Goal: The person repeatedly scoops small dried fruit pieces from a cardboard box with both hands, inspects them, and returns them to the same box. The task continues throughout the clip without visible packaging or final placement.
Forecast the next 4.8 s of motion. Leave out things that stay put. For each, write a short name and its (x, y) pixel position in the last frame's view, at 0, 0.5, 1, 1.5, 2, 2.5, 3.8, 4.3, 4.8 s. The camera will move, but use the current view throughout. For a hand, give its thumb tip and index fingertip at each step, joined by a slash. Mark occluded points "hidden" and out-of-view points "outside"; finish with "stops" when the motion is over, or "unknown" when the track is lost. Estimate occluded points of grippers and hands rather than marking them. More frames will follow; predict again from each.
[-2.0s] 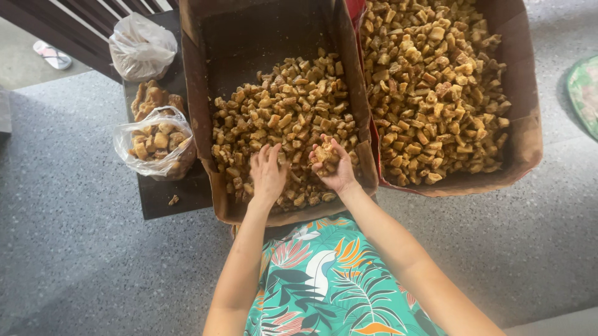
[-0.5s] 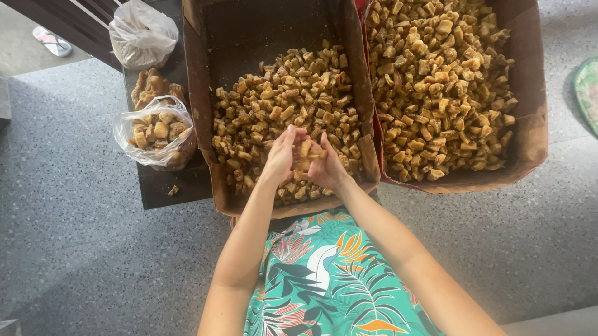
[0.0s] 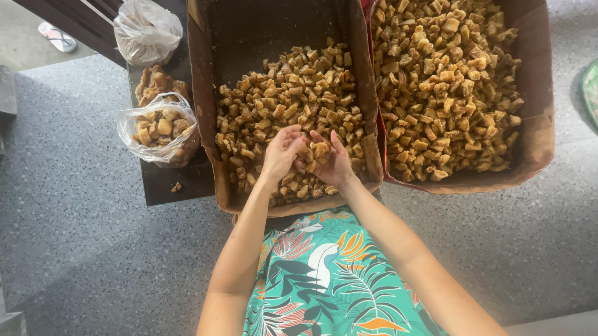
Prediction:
left hand: (299, 142)/(298, 129) (313, 154)/(307, 141) (289, 148)/(290, 142) (306, 156)/(300, 149) (292, 146)/(291, 146) (317, 141)/(313, 125) (262, 152)/(266, 143) (316, 139)/(322, 130) (291, 164)/(281, 154)
right hand: (335, 132)/(312, 132) (326, 136)/(307, 133) (332, 134)/(315, 131) (335, 133)/(315, 139) (315, 148)/(311, 139) (339, 130)/(313, 131) stops

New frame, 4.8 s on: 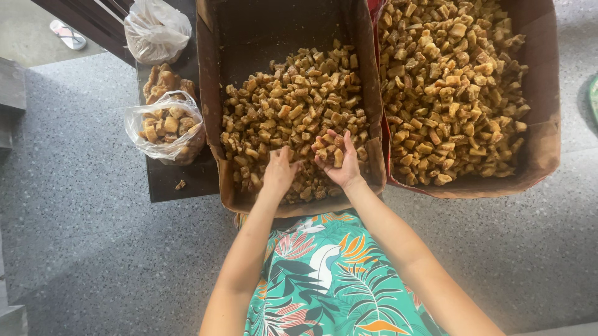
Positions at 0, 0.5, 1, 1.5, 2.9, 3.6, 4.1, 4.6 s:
handful of golden dried fruit pieces: hidden hidden hidden hidden hidden hidden (289, 161) (316, 160)
left hand: (296, 164)/(287, 154) (283, 150)/(285, 141) (313, 145)/(322, 134) (273, 154)/(263, 138) (285, 145)/(264, 116) (282, 161)/(275, 147) (284, 145)/(300, 139) (319, 158)/(318, 143)
right hand: (349, 132)/(330, 132) (349, 132)/(326, 128) (344, 133)/(320, 132) (347, 130)/(332, 132) (319, 164)/(322, 141) (327, 158)/(326, 147) (326, 151)/(322, 144) (345, 132)/(318, 133)

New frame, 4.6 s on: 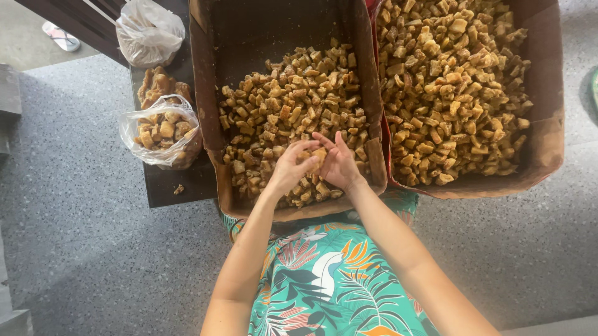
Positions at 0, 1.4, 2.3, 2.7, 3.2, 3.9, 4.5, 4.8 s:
handful of golden dried fruit pieces: (313, 160) (310, 159) (311, 157) (315, 161) (318, 157) (325, 158) (332, 153) (333, 153)
left hand: (316, 158)/(315, 143) (301, 153)/(297, 139) (299, 148)/(300, 149) (309, 153)/(308, 152) (292, 147)/(302, 154) (315, 166)/(316, 146) (298, 165)/(285, 145) (283, 168)/(277, 152)
right hand: (342, 131)/(314, 133) (323, 148)/(309, 149) (321, 152)/(311, 143) (320, 150)/(316, 152) (332, 146)/(321, 142) (340, 135)/(317, 137) (352, 133)/(331, 131) (351, 133)/(333, 133)

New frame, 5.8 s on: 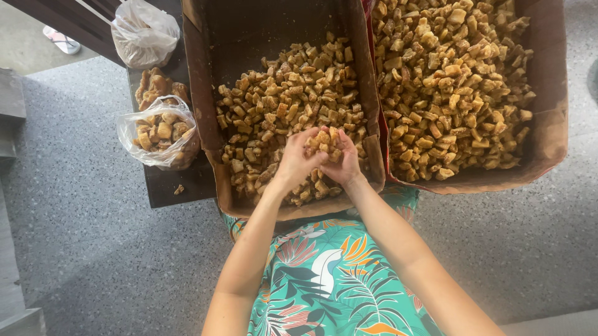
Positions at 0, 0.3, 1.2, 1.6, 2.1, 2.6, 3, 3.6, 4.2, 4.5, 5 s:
handful of golden dried fruit pieces: (324, 145) (329, 146) (329, 144) (327, 145) (332, 144) (469, 84) hidden hidden hidden hidden hidden
single golden dried fruit chunk: hidden hidden hidden hidden hidden hidden (278, 147) (186, 142) hidden hidden hidden
left hand: (321, 156)/(312, 131) (309, 153)/(309, 143) (313, 161)/(318, 148) (296, 143)/(294, 133) (265, 138)/(264, 125) (279, 148)/(272, 135) (275, 151)/(275, 137) (188, 144)/(183, 135) (193, 124)/(193, 114) (293, 117)/(285, 92) (298, 158)/(296, 138)
right hand: (341, 130)/(325, 127) (348, 129)/(328, 129) (348, 127)/(324, 128) (347, 127)/(324, 127) (344, 127)/(330, 127) (454, 79)/(467, 69) (385, 102)/(389, 89) (314, 155)/(317, 135) (317, 151)/(316, 141) (330, 139)/(331, 136) (356, 119)/(344, 124)

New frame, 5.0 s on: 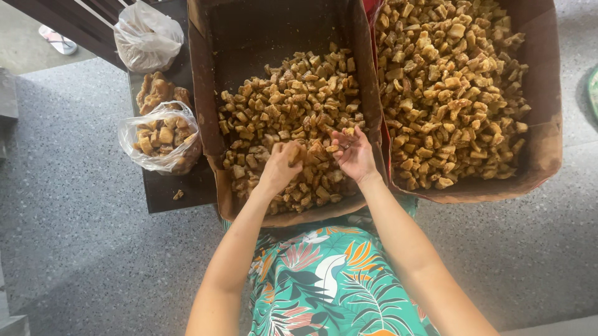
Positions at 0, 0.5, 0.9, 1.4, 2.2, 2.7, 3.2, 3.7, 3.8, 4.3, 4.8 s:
handful of golden dried fruit pieces: (295, 154) (324, 153) (326, 154) (324, 156) (322, 159) (316, 161) (321, 160) (342, 149) (343, 148) (336, 147) (334, 152)
left hand: (300, 165)/(298, 145) (330, 167)/(325, 146) (309, 164)/(302, 129) (310, 143)/(302, 131) (303, 143)/(302, 135) (306, 154)/(303, 137) (313, 148)/(308, 133) (298, 139)/(300, 115) (309, 153)/(314, 128) (293, 142)/(294, 141) (327, 144)/(330, 130)
right hand: (358, 127)/(346, 131) (340, 135)/(326, 139) (349, 132)/(321, 131) (349, 132)/(316, 133) (339, 137)/(316, 139) (319, 151)/(309, 148) (330, 143)/(319, 143) (360, 131)/(344, 128) (361, 132)/(347, 130) (360, 131)/(338, 128) (350, 133)/(324, 134)

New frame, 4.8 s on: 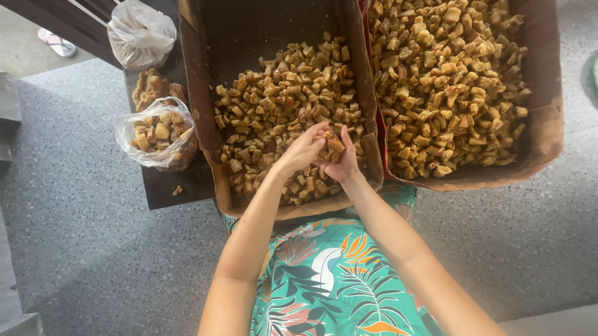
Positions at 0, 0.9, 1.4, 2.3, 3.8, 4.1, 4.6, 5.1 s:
handful of golden dried fruit pieces: (332, 147) (330, 145) (374, 110) hidden hidden hidden hidden hidden
handful of golden dried fruit pieces: hidden hidden hidden hidden (340, 138) (341, 139) (330, 144) (329, 151)
left hand: (324, 138)/(327, 124) (305, 152)/(311, 134) (313, 184)/(300, 151) (287, 168)/(281, 155) (284, 140)/(285, 125) (301, 152)/(301, 138) (291, 146)/(290, 142) (307, 150)/(320, 121)
right hand: (347, 127)/(321, 129) (359, 129)/(328, 124) (395, 96)/(382, 96) (329, 132)/(316, 131) (355, 123)/(340, 120) (358, 127)/(341, 122) (349, 128)/(329, 125) (340, 129)/(320, 125)

